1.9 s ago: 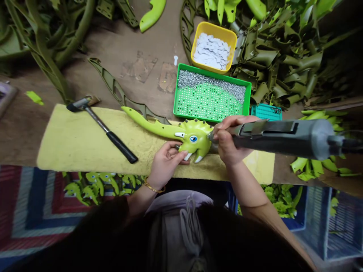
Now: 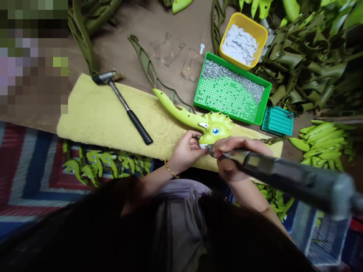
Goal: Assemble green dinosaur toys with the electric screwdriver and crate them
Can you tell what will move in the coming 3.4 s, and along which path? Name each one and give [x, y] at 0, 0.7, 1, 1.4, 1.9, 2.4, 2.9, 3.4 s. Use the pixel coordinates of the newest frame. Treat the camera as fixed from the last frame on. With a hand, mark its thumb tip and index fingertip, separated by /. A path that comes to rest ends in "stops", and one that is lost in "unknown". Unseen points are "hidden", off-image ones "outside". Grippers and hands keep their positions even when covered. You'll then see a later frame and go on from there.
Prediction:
gray electric screwdriver: [281, 175] [294, 97] [319, 125] [322, 111] [325, 96] [285, 87] [303, 115] hidden
green dinosaur bow toy: [214, 129] [213, 132] [213, 131] [207, 129] [214, 132] [215, 134] [211, 135] [208, 136]
left hand: [212, 151]/[202, 137] [209, 151]/[203, 138] [209, 150]/[204, 137] [209, 150]/[203, 140] [212, 153]/[205, 138] [189, 126]/[172, 121] [196, 120]/[184, 116] [195, 122]/[184, 116]
right hand: [229, 162]/[256, 138] [262, 92]/[274, 79] [293, 114]/[328, 90] unknown

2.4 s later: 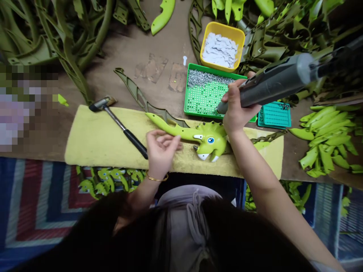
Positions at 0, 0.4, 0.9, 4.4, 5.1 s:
gray electric screwdriver: [269, 83] [268, 120] hidden [229, 110] [229, 110]
green dinosaur bow toy: [209, 140] [204, 141] [202, 142] [150, 145] [134, 158]
left hand: [182, 137]/[165, 134] [187, 130]/[176, 127] [186, 131]/[177, 127] [145, 177]/[154, 174] [140, 185]/[152, 179]
right hand: [231, 91]/[242, 75] [218, 130]/[248, 95] unknown

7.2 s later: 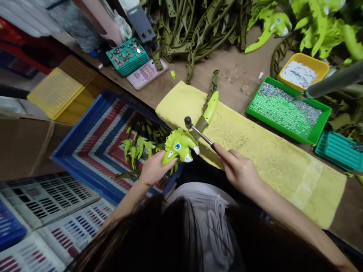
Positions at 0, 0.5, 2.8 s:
green dinosaur bow toy: [181, 145] [175, 140] [147, 164]
black-handled hammer: [208, 141] [313, 137] [222, 111]
left hand: [174, 159]/[164, 162] [167, 153]/[159, 148] [158, 165]/[154, 164]
right hand: [223, 162]/[216, 145] [282, 165]/[312, 151] [210, 133]/[213, 125]

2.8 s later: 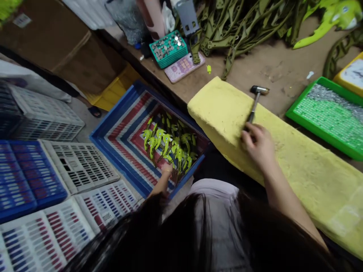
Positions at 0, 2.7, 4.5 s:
left hand: [177, 157]/[173, 156] [175, 154]/[173, 152] outside
right hand: [242, 133]/[245, 125] outside/[358, 225] outside

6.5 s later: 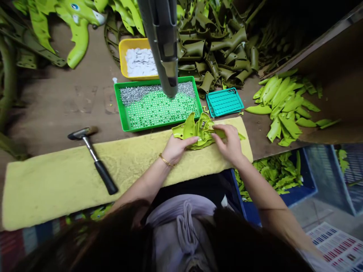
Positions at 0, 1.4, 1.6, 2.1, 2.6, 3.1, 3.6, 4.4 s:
lime green dinosaur half shell: [202, 132] [190, 141] [191, 141] [196, 139] [199, 136] [195, 139] [194, 137] [190, 136]
olive curved lattice bow limb: hidden outside [47, 150] [143, 163] [148, 154] [146, 149] [143, 145] [144, 145]
left hand: [201, 139]/[197, 129] outside [30, 197]/[1, 189] [173, 169]/[170, 149] [183, 150]/[182, 139] [182, 150]/[182, 137] [182, 146]/[187, 136] [137, 146]/[130, 145]
right hand: [214, 134]/[213, 128] [199, 146]/[201, 142] [200, 147]/[200, 144] [204, 147]/[202, 144] [204, 147]/[202, 146] [195, 140]/[190, 134] stops

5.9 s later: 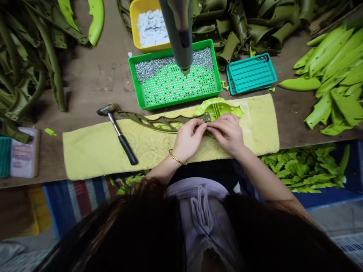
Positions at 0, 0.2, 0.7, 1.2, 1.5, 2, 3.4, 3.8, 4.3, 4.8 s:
olive curved lattice bow limb: [162, 122] [161, 123] [161, 123] [163, 123] [163, 123] [162, 123] [153, 127] stops
left hand: [205, 125]/[205, 129] [206, 132]/[207, 124] [205, 134]/[207, 127] [211, 137]/[213, 135] [213, 129]/[209, 131] [214, 126]/[208, 131] [209, 129]/[206, 131] [210, 133]/[205, 132] [209, 131]/[207, 131] [203, 133]/[205, 133]
right hand: [209, 129]/[205, 127] [211, 129]/[209, 128] [212, 130]/[212, 124] [223, 129]/[221, 125] [223, 132]/[221, 130] [220, 135]/[220, 132] [213, 135]/[213, 131] [213, 135]/[216, 134] [217, 137]/[215, 135] [215, 134]/[215, 135]

